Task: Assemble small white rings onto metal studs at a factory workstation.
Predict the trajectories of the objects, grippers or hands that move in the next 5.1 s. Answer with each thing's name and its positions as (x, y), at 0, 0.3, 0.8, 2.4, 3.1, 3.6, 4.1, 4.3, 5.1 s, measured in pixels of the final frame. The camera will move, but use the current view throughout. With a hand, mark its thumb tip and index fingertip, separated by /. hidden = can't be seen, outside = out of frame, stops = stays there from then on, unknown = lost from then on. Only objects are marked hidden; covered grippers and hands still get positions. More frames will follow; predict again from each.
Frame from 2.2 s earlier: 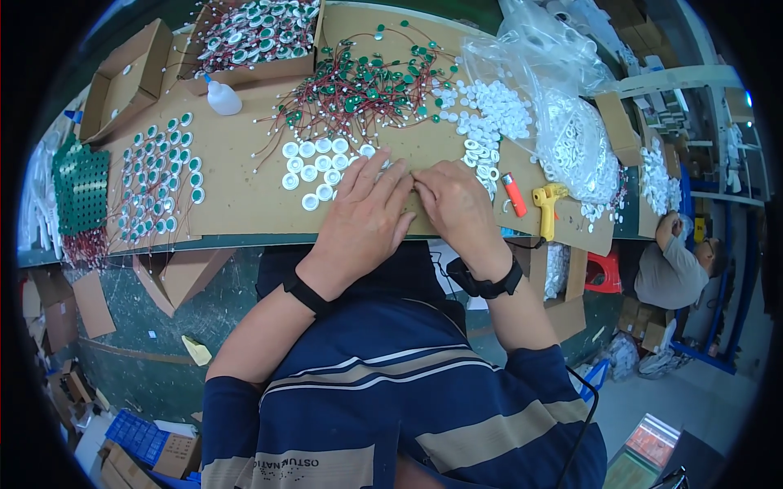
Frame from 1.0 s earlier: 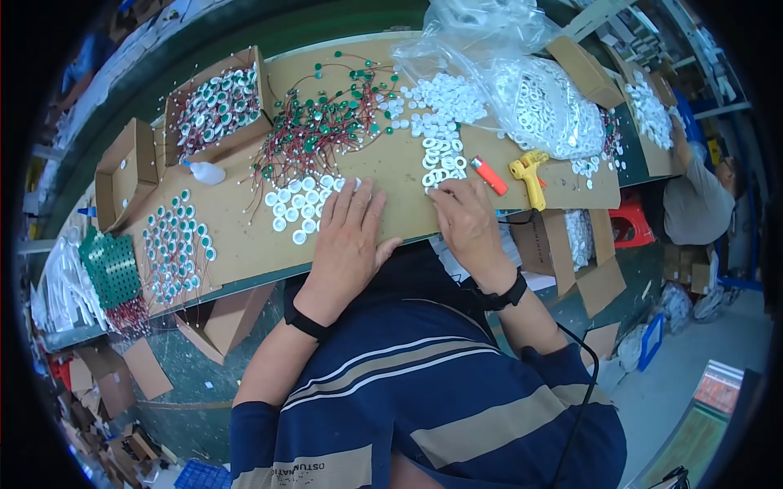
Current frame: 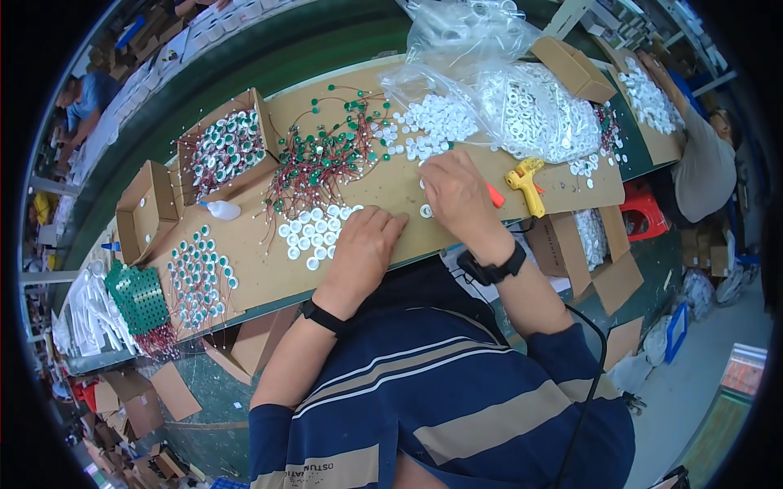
small translucent white disc: hidden (411, 156) hidden (398, 224) (394, 226) (396, 230) (410, 222) (412, 222) (393, 230)
left hand: (397, 236)/(400, 226) (393, 228)/(397, 217) (389, 239)/(389, 222) (384, 236)/(386, 219) (383, 236)/(387, 222) (384, 235)/(386, 222) (393, 239)/(391, 222) (392, 238)/(388, 222) (383, 238)/(384, 221)
right hand: (426, 182)/(420, 174) (417, 162)/(411, 152) (412, 192)/(408, 187) (400, 232)/(401, 219) (398, 234)/(400, 224) (400, 237)/(398, 227) (415, 229)/(412, 215) (416, 231)/(413, 216) (401, 234)/(395, 223)

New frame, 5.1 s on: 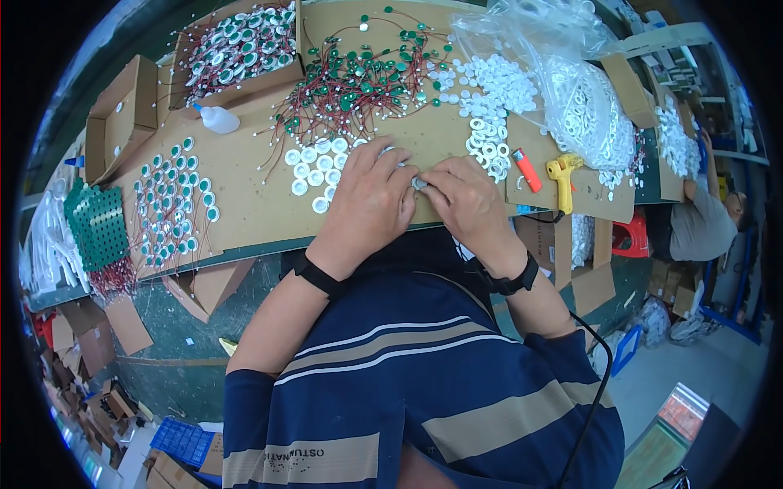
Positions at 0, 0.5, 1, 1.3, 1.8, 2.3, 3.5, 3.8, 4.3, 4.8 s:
white plastic ring: hidden hidden (466, 173) (459, 170) (424, 175) (420, 166) (415, 171) stops
right hand: (427, 190)/(424, 176) (428, 190)/(422, 178) (477, 167)/(477, 156) (465, 180)/(464, 171) (443, 160)/(440, 153) (454, 129)/(451, 119) (442, 156)/(437, 144) (427, 164)/(420, 153) (426, 167)/(418, 153) (427, 179)/(426, 164)

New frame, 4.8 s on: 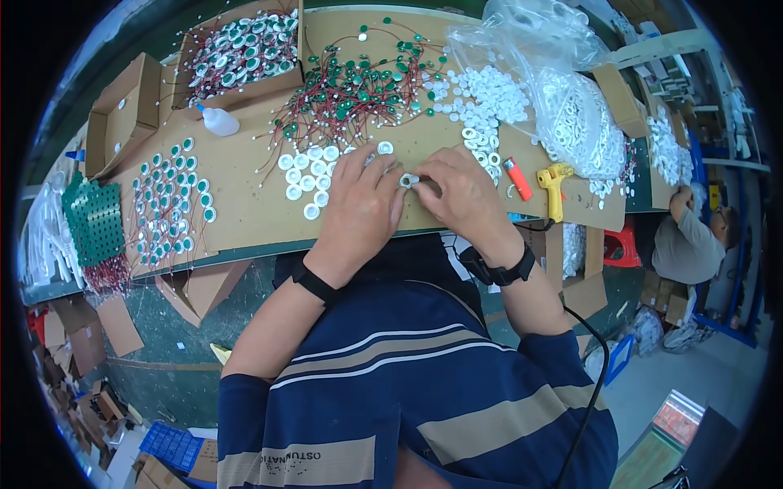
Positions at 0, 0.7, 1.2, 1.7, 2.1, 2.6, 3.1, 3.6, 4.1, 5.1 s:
white plastic ring: hidden hidden hidden hidden hidden (419, 164) (420, 160) (424, 154) (417, 165) (403, 187)
left hand: (398, 192)/(398, 171) (396, 189)/(398, 174) (396, 191)/(404, 169) (388, 192)/(399, 171) (410, 214)/(424, 195) (418, 214)/(428, 191) (419, 211)/(423, 173) (410, 180)/(427, 159) (404, 196)/(414, 187) (397, 198)/(400, 176)
right hand: (420, 187)/(419, 172) (414, 190)/(414, 179) (421, 181)/(421, 173) (466, 153)/(466, 141) (462, 152)/(461, 141) (425, 164)/(423, 155) (440, 118)/(437, 107) (442, 137)/(440, 129) (434, 181)/(427, 169) (416, 192)/(415, 178)

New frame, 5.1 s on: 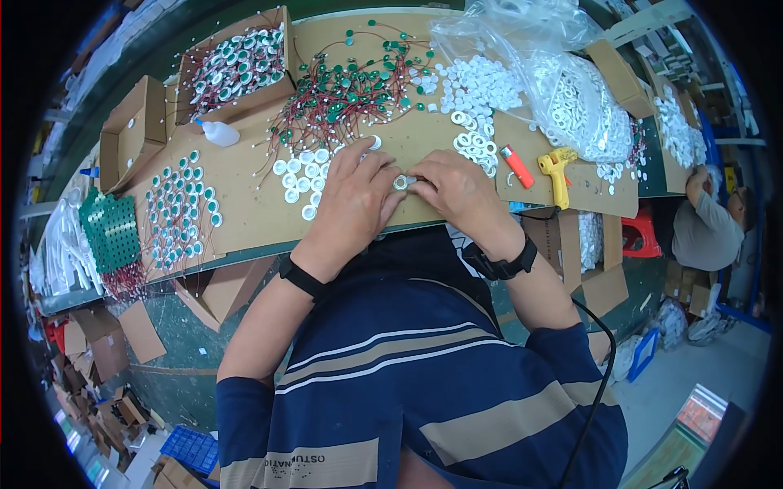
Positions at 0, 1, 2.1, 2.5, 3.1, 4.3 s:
white plastic ring: hidden hidden (436, 180) (427, 179) (419, 183) (403, 187)
left hand: (395, 194)/(396, 172) (388, 189)/(393, 177) (387, 183)/(396, 168) (419, 203)/(432, 185) (408, 203)/(423, 188) (398, 198)/(400, 178)
right hand: (414, 187)/(411, 173) (406, 190)/(408, 181) (442, 190)/(439, 179) (444, 129)/(442, 117) (432, 126)/(430, 118) (429, 186)/(423, 179)

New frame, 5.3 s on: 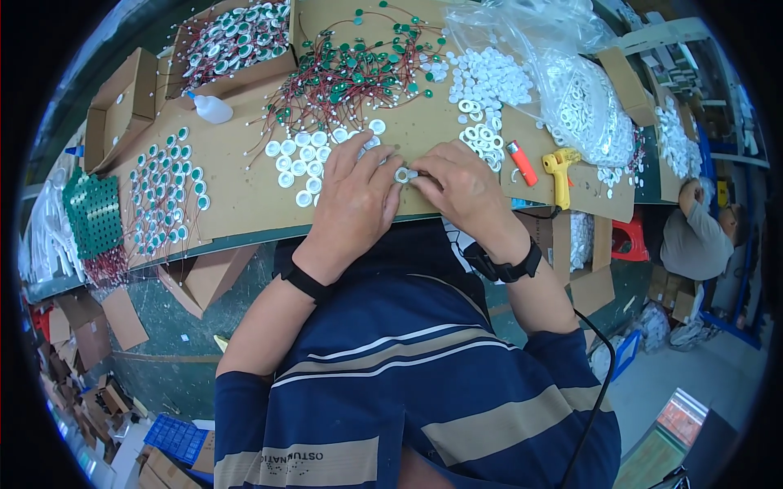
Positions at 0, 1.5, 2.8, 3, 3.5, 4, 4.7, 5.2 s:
left hand: (391, 186)/(398, 161) (390, 184)/(398, 165) (398, 186)/(409, 164) (405, 184)/(417, 159) (409, 190)/(424, 162) (404, 185)/(409, 163) stops
right hand: (417, 181)/(416, 166) (411, 184)/(411, 173) (431, 173)/(432, 159) (424, 172)/(426, 163) (457, 128)/(460, 121) (434, 163)/(432, 152) (430, 170)/(426, 156) (429, 170)/(425, 156)

